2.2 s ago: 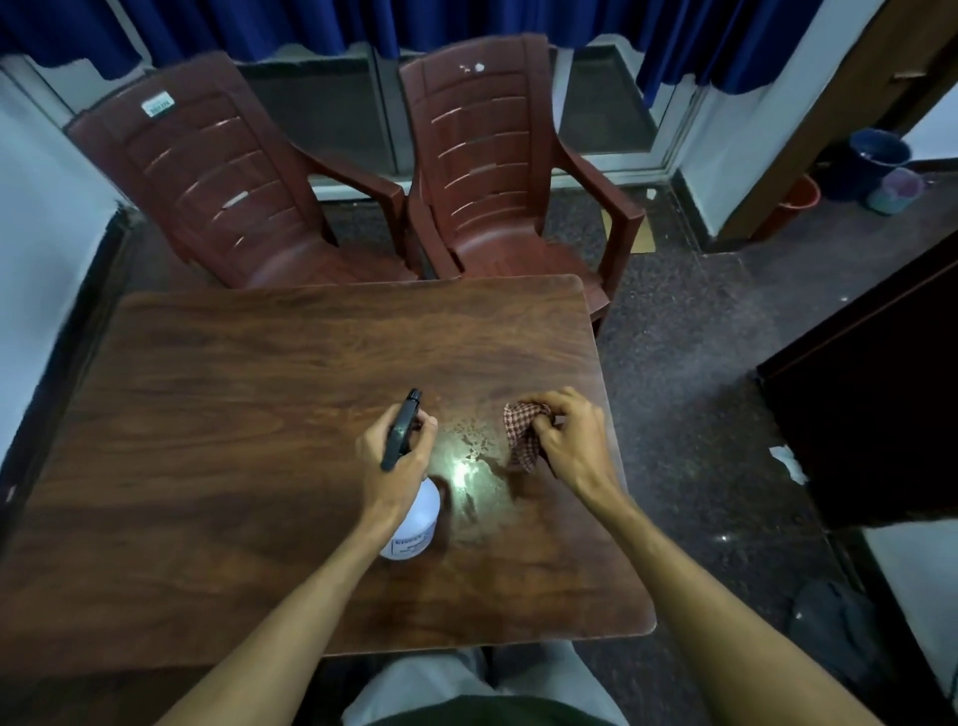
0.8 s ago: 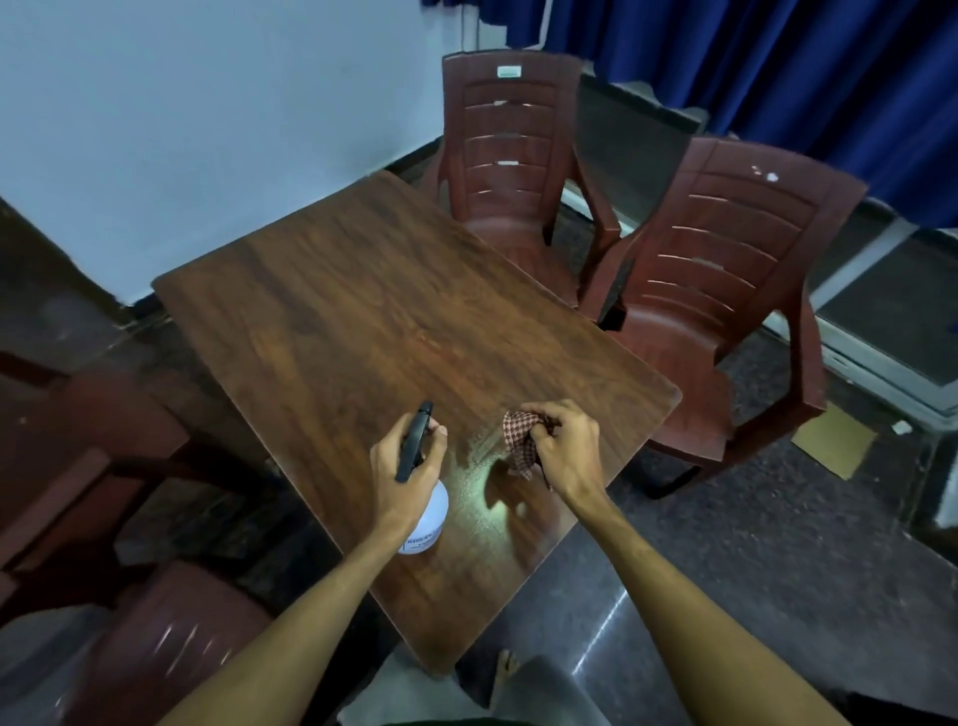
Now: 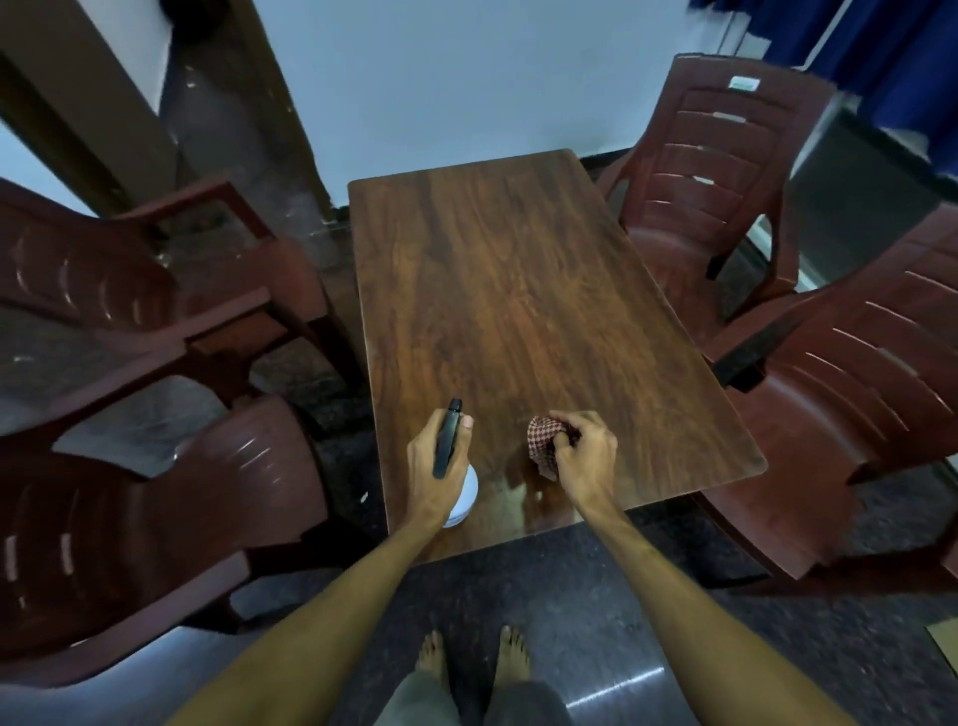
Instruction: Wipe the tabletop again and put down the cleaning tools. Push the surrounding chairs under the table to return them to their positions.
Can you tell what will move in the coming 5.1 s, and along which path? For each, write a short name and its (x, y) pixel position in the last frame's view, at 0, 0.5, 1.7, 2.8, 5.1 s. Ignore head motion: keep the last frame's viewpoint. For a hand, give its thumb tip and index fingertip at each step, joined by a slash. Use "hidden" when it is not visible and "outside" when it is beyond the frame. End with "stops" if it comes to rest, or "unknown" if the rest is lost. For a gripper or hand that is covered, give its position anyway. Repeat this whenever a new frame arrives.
white spray bottle with black nozzle: (455, 479) (454, 484) (432, 493) stops
red checkered cloth: (545, 442) (522, 448) stops
maroon plastic armchair: (172, 524) (172, 524) (172, 524) (172, 524) (231, 524)
left hand: (466, 415)/(463, 437) (472, 438)/(465, 433) (182, 560)/(174, 497) outside outside
right hand: (566, 438)/(554, 415) (524, 474)/(513, 438) (240, 531)/(255, 471) outside outside

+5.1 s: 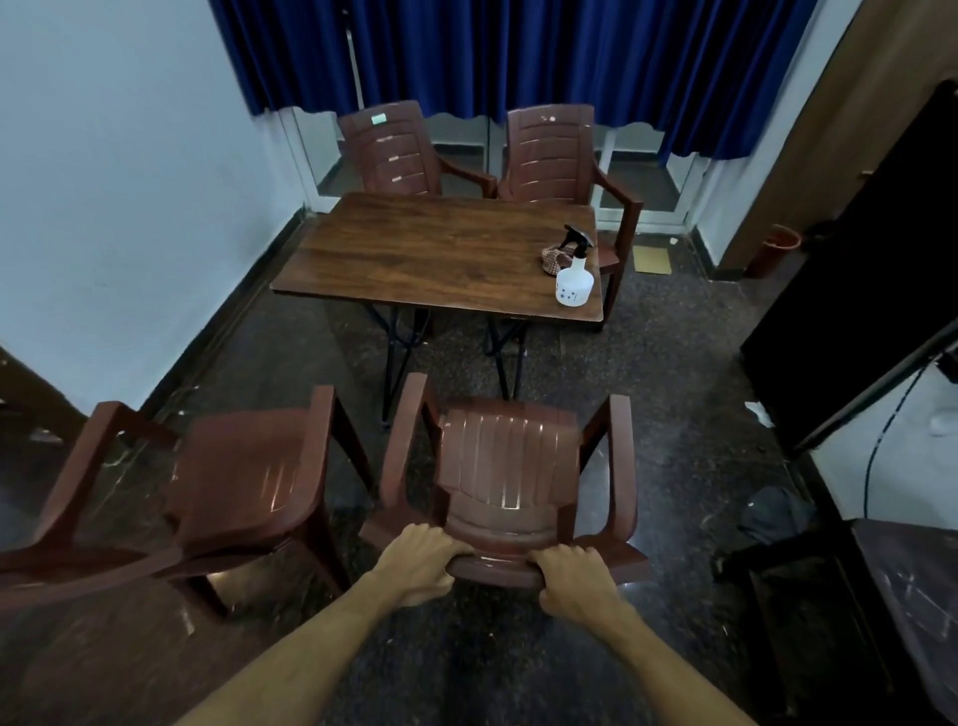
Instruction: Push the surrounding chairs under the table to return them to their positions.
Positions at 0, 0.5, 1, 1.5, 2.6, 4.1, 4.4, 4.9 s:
maroon plastic armchair: (210, 494) (210, 494) (210, 494) (210, 494) (214, 508) (268, 467) (267, 470) (349, 480)
left hand: (442, 574)/(469, 553) (417, 591)/(447, 560) (418, 593)/(450, 564) (439, 608)/(438, 541) (6, 617)/(61, 567) (75, 533)/(135, 510) (89, 548)/(128, 518) (25, 452)/(63, 433)
right hand: (547, 586)/(533, 562) (522, 609)/(504, 578) (522, 613)/(506, 583) (450, 639)/(463, 562) (120, 590)/(134, 566) (196, 538)/(199, 522) (159, 556)/(185, 519) (59, 461)/(93, 424)

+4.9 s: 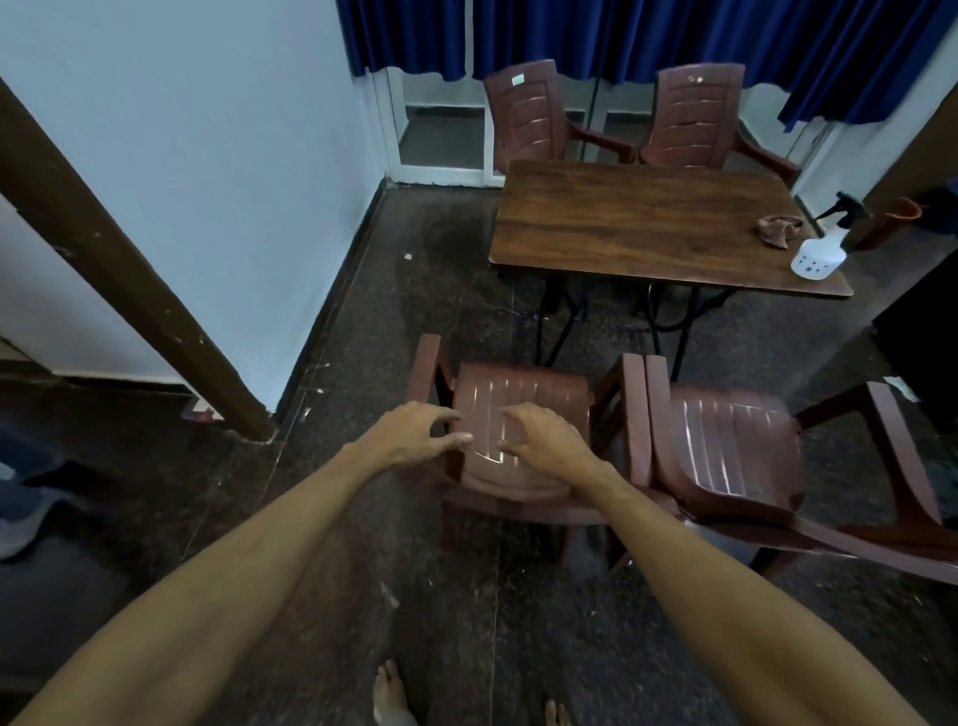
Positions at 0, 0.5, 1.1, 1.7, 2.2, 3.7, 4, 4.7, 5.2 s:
maroon plastic armchair with white sticker: (534, 135) (534, 135) (534, 135) (534, 135) (534, 135) (550, 146) (554, 143) (553, 153) (554, 157)
left hand: (474, 436)/(458, 416) (358, 331)/(359, 314) (343, 194)/(346, 183) (394, 97)/(400, 88) (455, 63)/(464, 58) (536, 74)/(538, 88) (553, 65)/(554, 83) (580, 68)/(574, 88) (580, 64)/(573, 84)
right hand: (497, 445)/(501, 406) (387, 347)/(401, 316) (370, 206)/(387, 183) (410, 109)/(424, 93) (463, 70)/(480, 63) (495, 74)/(512, 85) (513, 70)/(526, 77) (540, 73)/(548, 81) (541, 71)/(548, 80)

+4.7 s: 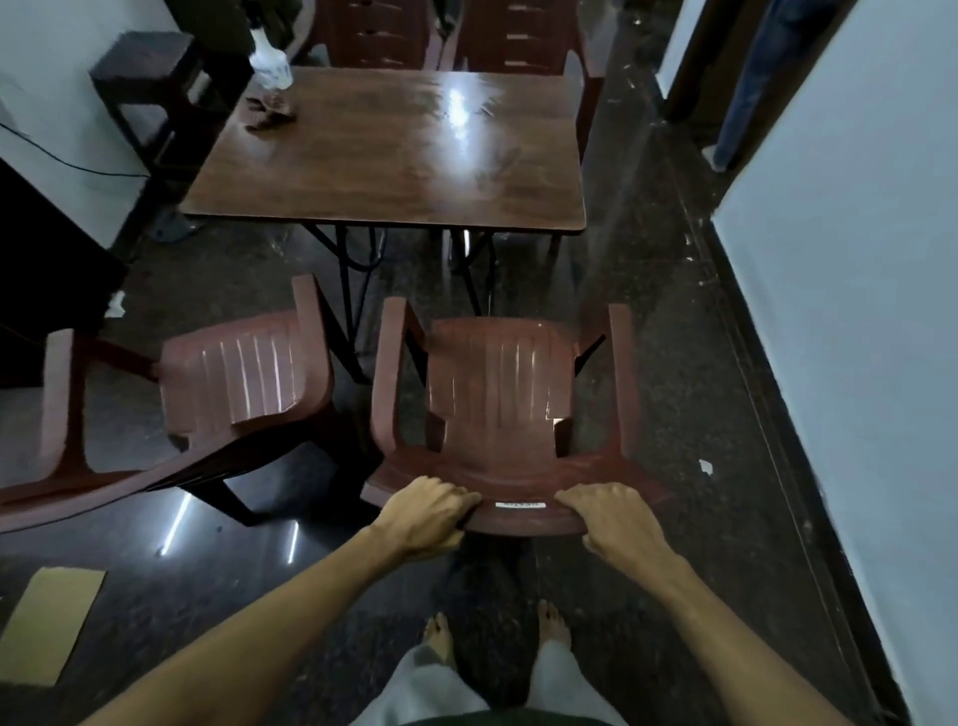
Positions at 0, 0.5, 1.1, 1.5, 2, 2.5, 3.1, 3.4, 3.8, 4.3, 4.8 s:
maroon plastic armchair with white specks: (210, 419) (210, 419) (210, 419) (210, 419) (210, 419) (210, 419) (219, 427) (256, 426) (255, 422) (260, 421) (256, 429)
left hand: (458, 525)/(471, 506) (459, 529)/(475, 496) (470, 528)/(484, 493) (466, 534)/(487, 493) (448, 515)/(432, 460) (74, 542)/(59, 458) (33, 524)/(112, 489) (37, 535)/(114, 500) (26, 526)/(106, 495) (32, 531)/(105, 500) (11, 505)/(71, 467)
right hand: (590, 526)/(556, 489) (587, 522)/(555, 490) (597, 519)/(563, 485) (597, 527)/(561, 490) (482, 511)/(480, 451) (188, 512)/(158, 439) (205, 484)/(206, 469) (213, 506)/(215, 493) (201, 515)/(201, 496) (194, 524)/(198, 501) (46, 495)/(128, 447)

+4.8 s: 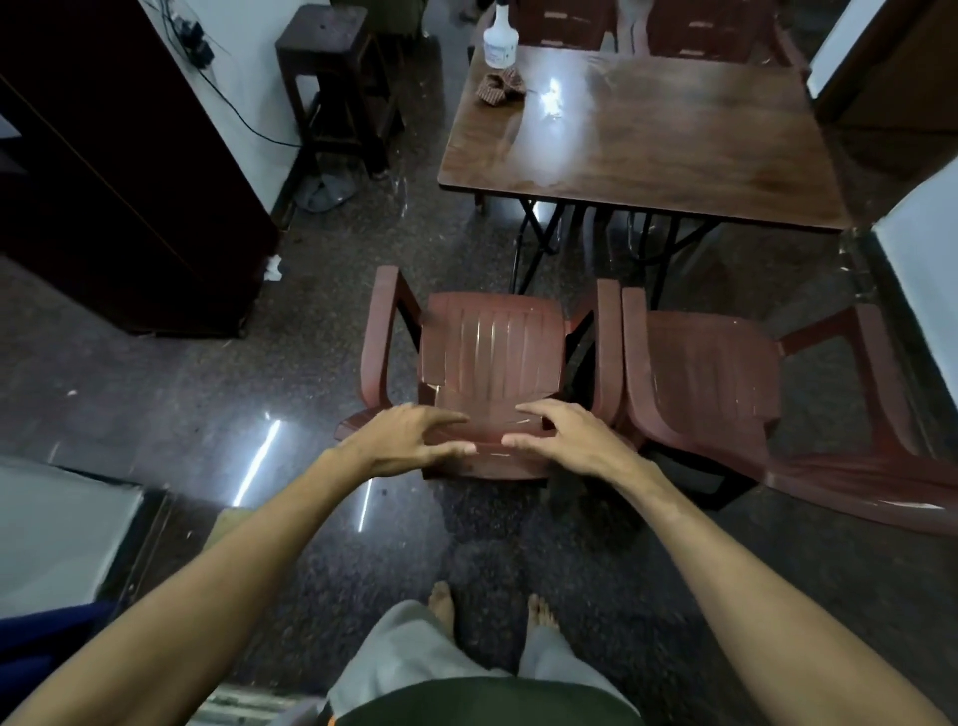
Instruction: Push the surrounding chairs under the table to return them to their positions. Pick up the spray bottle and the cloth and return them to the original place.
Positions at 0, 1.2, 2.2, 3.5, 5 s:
white spray bottle with black nozzle: (500, 39) (500, 39) (500, 39) (505, 41) outside
red checkered cloth: (500, 88) (500, 88) (500, 88) (514, 80) outside
left hand: (476, 447)/(466, 417) (304, 224)/(316, 214) (379, 81)/(402, 85) (502, 18)/(516, 20) outside
right hand: (502, 441)/(517, 405) (343, 253)/(368, 231) (392, 110)/(421, 107) (493, 84)/(521, 72) outside

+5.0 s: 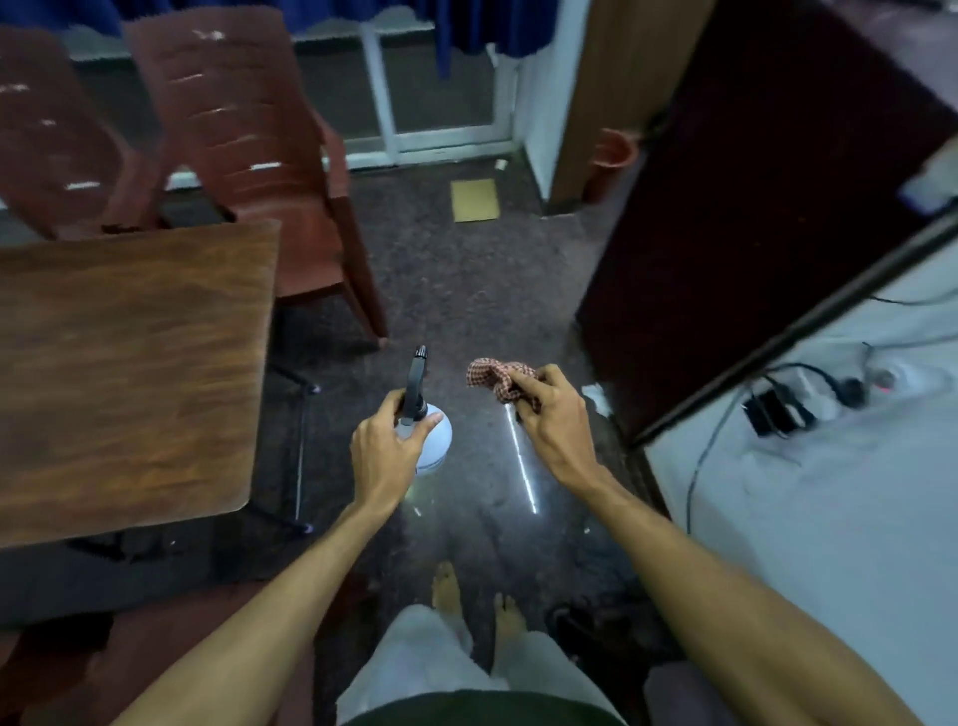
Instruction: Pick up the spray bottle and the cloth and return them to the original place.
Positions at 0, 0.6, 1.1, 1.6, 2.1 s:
white spray bottle with black nozzle: (422, 427) (654, 526) (758, 721) outside outside
red checkered cloth: (498, 379) (752, 565) outside outside outside
left hand: (441, 412)/(419, 407) (687, 541)/(676, 514) outside/(802, 724) outside outside
right hand: (522, 405)/(509, 372) (753, 608)/(772, 574) outside outside outside

